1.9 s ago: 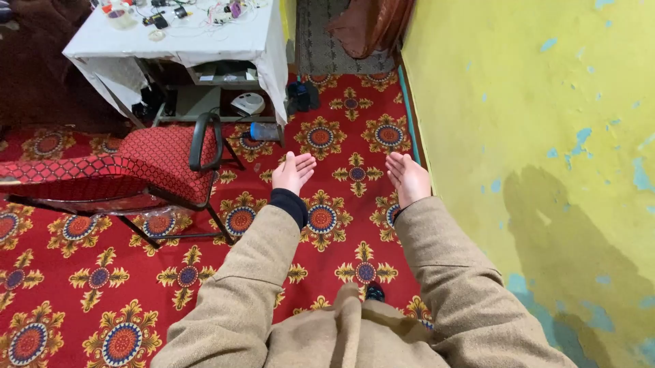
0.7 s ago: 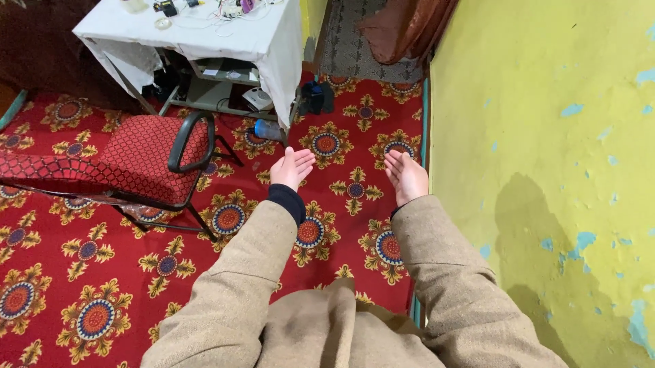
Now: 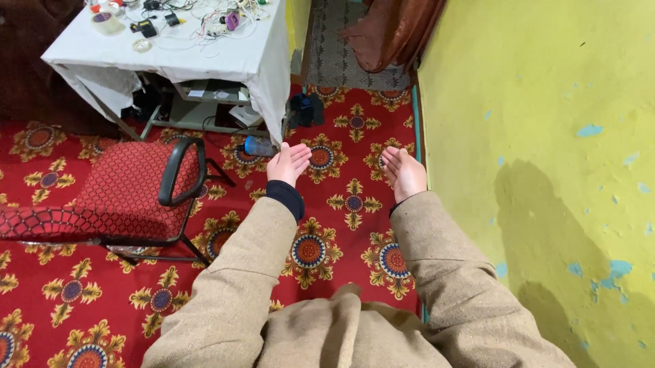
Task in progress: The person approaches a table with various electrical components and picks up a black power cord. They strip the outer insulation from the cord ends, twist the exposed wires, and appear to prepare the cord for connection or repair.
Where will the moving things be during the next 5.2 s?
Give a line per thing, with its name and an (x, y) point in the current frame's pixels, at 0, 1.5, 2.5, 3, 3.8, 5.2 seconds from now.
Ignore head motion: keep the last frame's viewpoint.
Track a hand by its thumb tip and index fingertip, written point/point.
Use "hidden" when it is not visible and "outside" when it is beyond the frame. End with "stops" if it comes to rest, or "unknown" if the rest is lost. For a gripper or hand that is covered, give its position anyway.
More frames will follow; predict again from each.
left hand: (284, 143)/(303, 145) (337, 102)/(351, 105) (337, 65)/(351, 69) (320, 56)/(334, 61) (332, 42)/(344, 44) (240, 59)/(252, 56)
right hand: (404, 149)/(390, 148) (443, 96)/(428, 99) (439, 67)/(425, 71) (418, 56)/(405, 60) (420, 27)/(407, 33) (325, 16)/(314, 26)

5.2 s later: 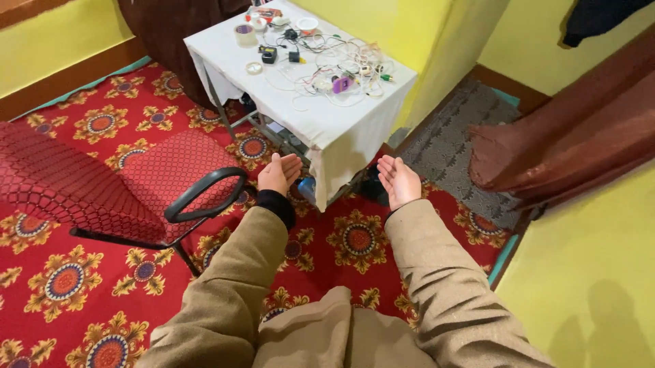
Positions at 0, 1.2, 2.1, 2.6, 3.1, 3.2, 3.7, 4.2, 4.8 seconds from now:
left hand: (275, 154)/(294, 155) (254, 130)/(270, 128) (231, 97)/(248, 98) (212, 84)/(230, 86) (222, 63)/(238, 67) (225, 58)/(241, 63) (235, 48)/(250, 51) (253, 28)/(267, 32) (271, 9)/(283, 14)
right hand: (401, 158)/(387, 157) (364, 107)/(352, 111) (331, 81)/(323, 86) (310, 74)/(303, 78) (316, 55)/(310, 60) (319, 50)/(312, 56) (322, 43)/(316, 49) (338, 30)/(331, 36) (345, 22)/(343, 30)

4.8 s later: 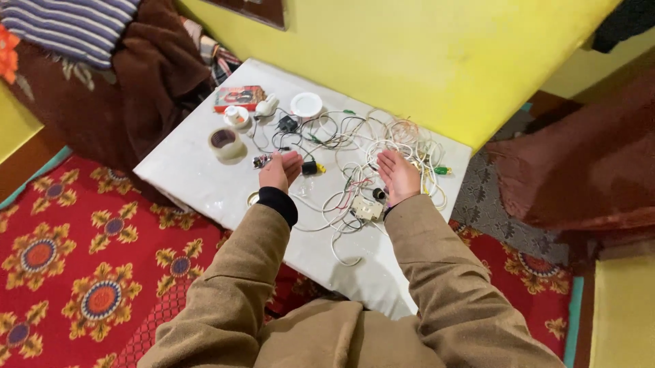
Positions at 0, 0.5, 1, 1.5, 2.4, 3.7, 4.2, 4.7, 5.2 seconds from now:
left hand: (277, 152)/(296, 153) (301, 148)/(320, 150) (316, 152)/(335, 153) (318, 132)/(335, 136) (302, 112)/(318, 122) (287, 121)/(303, 130) (271, 92)/(288, 103) (278, 95)/(293, 107) (269, 123)/(277, 132)
right hand: (398, 152)/(387, 152) (424, 159)/(410, 157) (435, 164)/(420, 161) (434, 160)/(421, 157) (401, 152)/(394, 152) (387, 156)/(380, 155) (362, 135)/(357, 134) (362, 148)/(361, 150) (364, 184)/(362, 187)

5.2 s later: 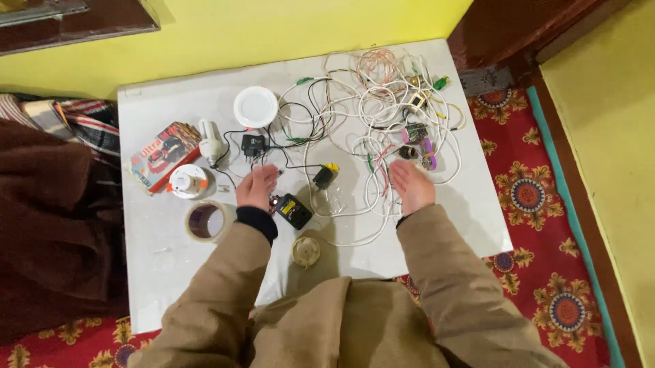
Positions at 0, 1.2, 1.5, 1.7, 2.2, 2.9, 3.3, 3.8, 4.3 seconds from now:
long white cable: (370, 206) (370, 206) (370, 206) (370, 206) (370, 206) (367, 179) (366, 179) (369, 170) (371, 175)
left hand: (259, 167)/(273, 168) (276, 202)/(286, 197) (276, 221)/(286, 212) (274, 223)/(285, 214) (271, 227)/(280, 220) (257, 217)/(267, 210) (265, 189)/(276, 183) (267, 161)/(278, 156) (255, 165)/(266, 160)
right hand: (410, 160)/(398, 160) (359, 187)/(354, 180) (360, 203)/(353, 193) (358, 214)/(352, 201) (371, 221)/(365, 210) (361, 170)/(368, 163) (355, 152)/(357, 158) (375, 126)/(378, 121) (374, 139)/(379, 125)

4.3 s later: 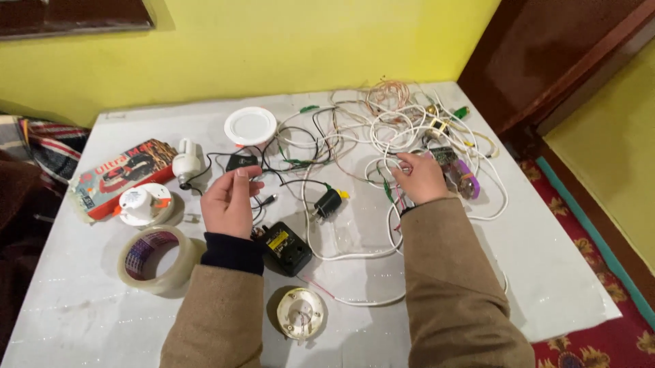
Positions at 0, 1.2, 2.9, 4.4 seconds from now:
long white cable: (392, 220) (396, 224) (492, 255) (473, 238)
left hand: (240, 171)/(256, 167) (284, 176)/(292, 168) (377, 284)/(374, 249) (431, 294)/(427, 314)
right hand: (393, 170)/(399, 157) (379, 189)/(395, 198) (541, 106)/(522, 94) outside

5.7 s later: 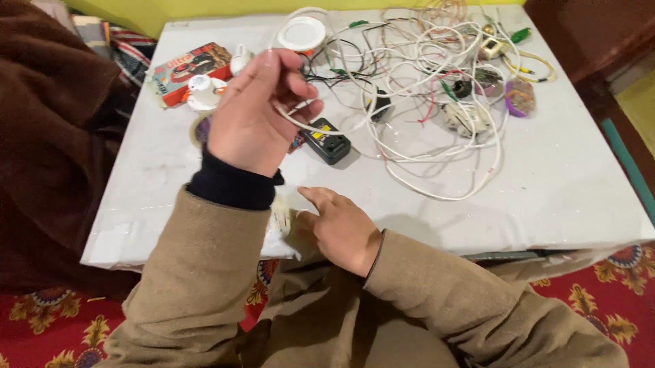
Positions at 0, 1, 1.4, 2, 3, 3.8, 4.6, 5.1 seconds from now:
black charger with thin cord: (378, 104) (378, 104) (378, 104) (383, 111) (359, 112) (479, 95) (380, 125) (324, 173)
long white cable: (394, 128) (319, 97) (363, 99) (416, 163) stops
round cream electrical fitting: (279, 217) (270, 153) stops
left hand: (266, 56)/(293, 64) (73, 159)/(119, 166) (304, 184)/(320, 164) (292, 111)/(268, 112) (262, 33)/(295, 17) (63, 46)/(80, 61) (213, 59)/(223, 58) (228, 78)/(231, 70)
right hand: (312, 229)/(304, 213) (275, 168)/(275, 133) (409, 56)/(395, 46) (457, 100)/(453, 101) (362, 136)/(375, 60) (525, 52)/(494, 31) (470, 62)/(456, 64) (319, 78)/(316, 78)

